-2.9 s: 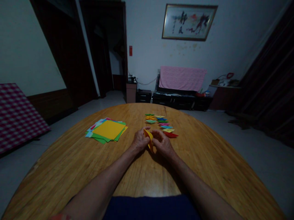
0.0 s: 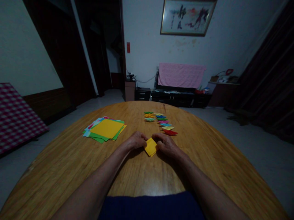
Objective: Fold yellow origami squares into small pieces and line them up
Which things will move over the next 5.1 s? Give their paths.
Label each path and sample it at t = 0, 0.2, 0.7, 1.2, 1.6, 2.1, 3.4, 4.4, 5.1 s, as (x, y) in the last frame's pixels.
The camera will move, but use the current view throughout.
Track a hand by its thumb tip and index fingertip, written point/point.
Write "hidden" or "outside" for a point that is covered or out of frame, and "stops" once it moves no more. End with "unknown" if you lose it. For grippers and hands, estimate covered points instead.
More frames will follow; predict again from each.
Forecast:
folded yellow origami paper: (151, 147) (152, 143) (151, 144) (153, 147) (154, 145) (156, 142) (157, 134) (154, 130) (152, 127)
left hand: (145, 147)/(149, 146) (148, 143)/(151, 141) (150, 138)/(147, 141) (150, 140)/(147, 142) (151, 141)/(146, 144) (152, 140)/(151, 142) (152, 132)/(155, 130) (148, 131)/(152, 128) (151, 132)/(151, 134)
right hand: (158, 143)/(151, 140) (155, 140)/(150, 137) (153, 138)/(149, 137) (152, 136)/(151, 140) (154, 134)/(155, 138) (155, 133)/(156, 136) (163, 127)/(162, 130) (159, 131)/(156, 130) (158, 132)/(155, 130)

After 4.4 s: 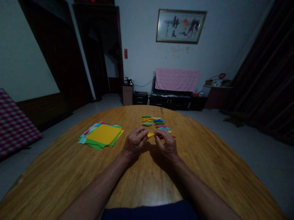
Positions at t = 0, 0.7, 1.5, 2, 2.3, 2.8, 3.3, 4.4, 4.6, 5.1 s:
folded yellow origami paper: (151, 134) (150, 132) (149, 136) (150, 136) (150, 137) (150, 138) (149, 140) (150, 137) (150, 139) (146, 138)
left hand: (146, 136)/(149, 133) (149, 137)/(149, 139) (151, 138)/(149, 140) (151, 139)/(149, 140) (151, 138)/(150, 141) (149, 138)/(149, 138) (148, 138)/(149, 139) (146, 134)/(144, 136) (148, 136)/(147, 137) (144, 132)/(144, 134)

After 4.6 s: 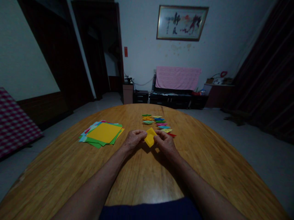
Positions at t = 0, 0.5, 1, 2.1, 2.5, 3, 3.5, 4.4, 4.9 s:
folded yellow origami paper: (150, 137) (147, 137) (148, 135) (147, 144) (147, 147) stops
left hand: (148, 134)/(147, 136) (145, 131)/(145, 132) (145, 134)/(146, 130) (146, 140)/(149, 137) (147, 141)/(147, 142) (145, 148)/(148, 148) (146, 153)/(149, 150) (147, 153)/(149, 150) (147, 147)/(150, 148)
right hand: (154, 136)/(152, 133) (156, 132)/(152, 133) (153, 136)/(150, 134) (154, 144)/(154, 149) (151, 145)/(150, 146) (152, 148)/(148, 148) (153, 146)/(149, 147) (153, 149)/(149, 146) (156, 150)/(149, 145)

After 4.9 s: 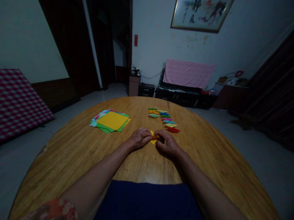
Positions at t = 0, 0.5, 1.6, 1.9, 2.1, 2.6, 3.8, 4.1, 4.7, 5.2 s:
folded yellow origami paper: (153, 137) (153, 133) (153, 137) (153, 137) (153, 138) (154, 138) (155, 136) (157, 134) stops
left hand: (152, 138)/(154, 139) (152, 131)/(151, 135) (154, 137)/(156, 139) (154, 137)/(156, 139) (153, 137)/(155, 140) (154, 137)/(156, 140) (155, 134)/(154, 137) (154, 134)/(154, 135) (155, 132)/(153, 133) (154, 130)/(152, 135)
right hand: (160, 142)/(154, 136) (157, 138)/(157, 135) (157, 133)/(156, 133) (157, 133)/(156, 133) (157, 133)/(156, 134) (156, 134)/(155, 131) (156, 131)/(155, 130) (160, 128)/(158, 129) (162, 126)/(160, 127) (162, 126)/(160, 127)

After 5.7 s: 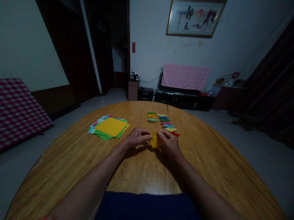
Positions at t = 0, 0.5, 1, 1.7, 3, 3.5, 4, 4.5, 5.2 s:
folded yellow origami paper: (154, 141) (152, 143) (149, 137) (150, 137) (148, 138) (154, 133) (153, 142) stops
left hand: (154, 137)/(155, 139) (154, 135)/(154, 137) (150, 131)/(150, 132) (149, 130)/(149, 131) (148, 129)/(148, 131) (150, 134)/(152, 136) (150, 147)/(150, 149) (149, 148)/(151, 150) (149, 149)/(149, 152)

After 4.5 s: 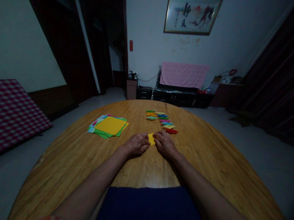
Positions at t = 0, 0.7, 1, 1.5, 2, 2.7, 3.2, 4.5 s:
left hand: (149, 145)/(150, 147) (148, 146)/(149, 149) (146, 149)/(149, 150) (146, 149)/(149, 150) (147, 149)/(149, 150) (147, 145)/(149, 145) (146, 139)/(147, 140) (142, 133)/(144, 133)
right hand: (155, 138)/(153, 137) (155, 140)/(151, 137) (156, 140)/(152, 136) (155, 142)/(150, 135) (153, 142)/(147, 135) (155, 140)/(150, 131) (153, 143)/(148, 135) (152, 132)/(152, 136)

